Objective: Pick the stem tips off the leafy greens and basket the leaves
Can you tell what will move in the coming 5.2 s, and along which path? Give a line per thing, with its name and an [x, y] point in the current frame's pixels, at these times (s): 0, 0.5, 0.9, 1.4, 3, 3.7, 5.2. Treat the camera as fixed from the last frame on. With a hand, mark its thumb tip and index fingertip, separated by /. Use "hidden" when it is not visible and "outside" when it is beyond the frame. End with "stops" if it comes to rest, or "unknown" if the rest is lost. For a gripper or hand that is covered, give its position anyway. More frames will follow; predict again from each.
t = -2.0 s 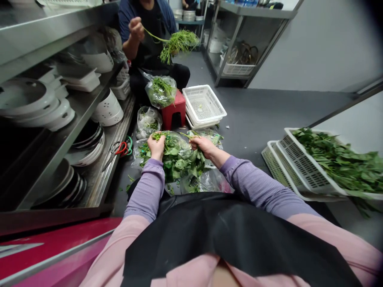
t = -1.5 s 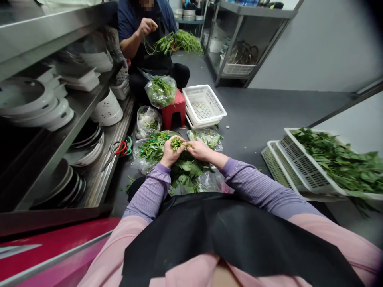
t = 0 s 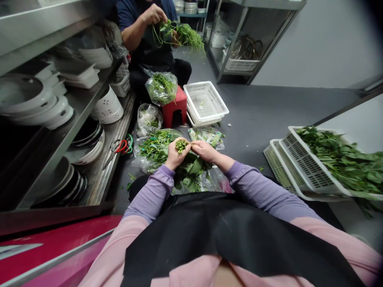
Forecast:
bunch of leafy greens: [186, 163] [173, 155] [186, 164] [187, 167] [172, 153] [176, 156] [190, 170]
handful of picked green leaves: hidden [200, 156] [201, 158] [204, 161] [211, 158] [200, 160] hidden
left hand: [192, 145]/[189, 145] [170, 130]/[166, 131] [180, 134]/[182, 140] [194, 149]/[192, 147] [174, 136]/[169, 133] [174, 133]/[169, 135] [198, 148]/[194, 142]
right hand: [192, 147]/[194, 152] [196, 142]/[198, 147] [183, 148]/[186, 145] [198, 145]/[202, 146] [214, 144]/[213, 148] [203, 142]/[203, 147] [192, 154]/[192, 153]

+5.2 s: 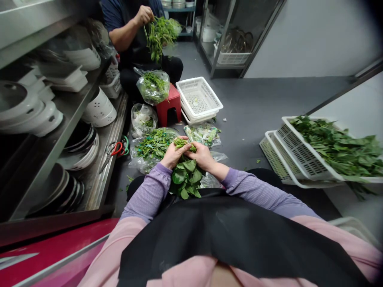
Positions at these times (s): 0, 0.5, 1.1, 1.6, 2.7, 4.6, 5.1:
bunch of leafy greens: [185, 167] [184, 169] [172, 153] [186, 171] [189, 164] hidden hidden
handful of picked green leaves: hidden hidden [215, 154] [207, 169] [203, 172] outside [369, 151]
left hand: [191, 145]/[187, 139] [191, 150]/[189, 140] [170, 139]/[168, 135] [192, 147]/[192, 144] [192, 148]/[189, 149] unknown
right hand: [186, 151]/[187, 150] [190, 151]/[190, 148] [214, 137]/[214, 139] [193, 158]/[191, 155] [191, 150]/[195, 155] outside [353, 154]/[362, 156]

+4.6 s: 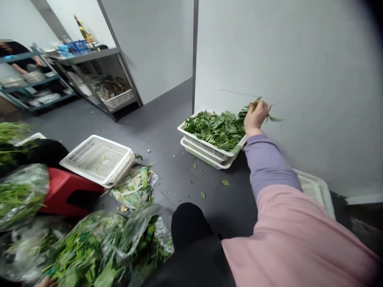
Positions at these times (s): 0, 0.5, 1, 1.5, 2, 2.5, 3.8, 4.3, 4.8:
bunch of leafy greens: hidden hidden [116, 263] outside outside outside outside outside outside
handful of picked green leaves: [253, 112] [233, 127] [233, 127] hidden hidden hidden hidden hidden hidden
right hand: [252, 105]/[252, 104] [229, 135]/[234, 132] [155, 184]/[153, 182] outside outside outside outside outside outside

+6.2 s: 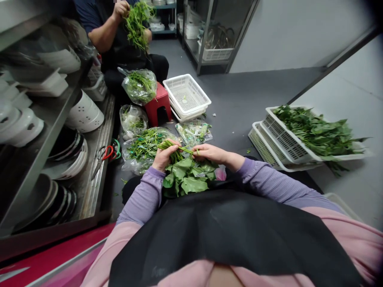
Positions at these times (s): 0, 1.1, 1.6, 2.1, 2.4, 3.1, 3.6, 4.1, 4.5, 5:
bunch of leafy greens: [183, 169] hidden [184, 171] [182, 169] [180, 170] [179, 167] [177, 169] [172, 159] [170, 159] [178, 163]
handful of picked green leaves: [205, 166] [202, 156] [203, 160] [203, 165] [201, 165] [204, 166] [206, 166] [209, 140] [201, 155] [199, 156]
right hand: [192, 154]/[193, 158] [196, 141]/[195, 141] [180, 155]/[180, 149] [187, 150]/[184, 151] [186, 150]/[186, 155] [178, 153]/[179, 152] [186, 148]/[187, 150] [210, 125]/[206, 130] [191, 142]/[189, 145] [194, 136]/[194, 143]

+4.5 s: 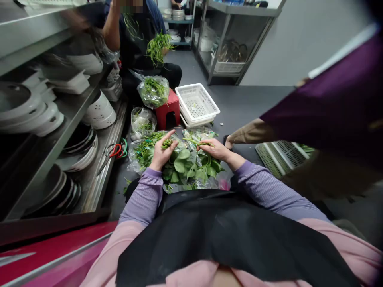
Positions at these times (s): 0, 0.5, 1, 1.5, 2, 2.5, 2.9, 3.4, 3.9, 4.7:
bunch of leafy greens: [178, 162] [186, 167] [187, 169] [167, 152] [186, 170] [182, 170] [188, 173] [191, 174] [191, 172] [191, 150]
handful of picked green leaves: [209, 162] [206, 162] [216, 173] [219, 161] [221, 165] [223, 170] [225, 172] [226, 176] [225, 176] [272, 120]
left hand: [178, 144]/[175, 132] [185, 149]/[184, 147] [185, 147]/[184, 145] [158, 133]/[153, 132] [184, 141]/[184, 143] [185, 147]/[184, 146] [194, 159]/[193, 156] [198, 161]/[194, 159] [196, 159]/[192, 157] [189, 153]/[188, 151]
right hand: [200, 147]/[198, 151] [203, 142]/[202, 149] [196, 152]/[193, 157] [217, 139]/[218, 143] [183, 159]/[186, 153] [200, 154]/[198, 154] [199, 166]/[198, 168] [205, 168]/[204, 168] [205, 162]/[207, 165] [253, 113]/[252, 113]

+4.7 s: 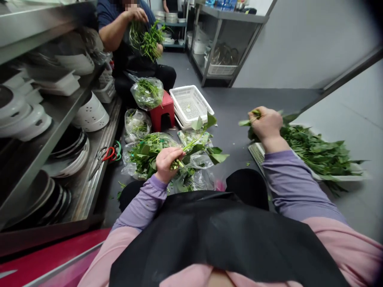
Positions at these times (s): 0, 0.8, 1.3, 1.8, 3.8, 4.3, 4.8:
bunch of leafy greens: [186, 153] [184, 163] [187, 163] [186, 164] hidden [194, 143] [163, 149]
handful of picked green leaves: [263, 122] [209, 158] [212, 159] hidden outside [353, 141] hidden
right hand: [245, 116]/[244, 115] [198, 155]/[195, 154] [203, 152]/[202, 151] unknown

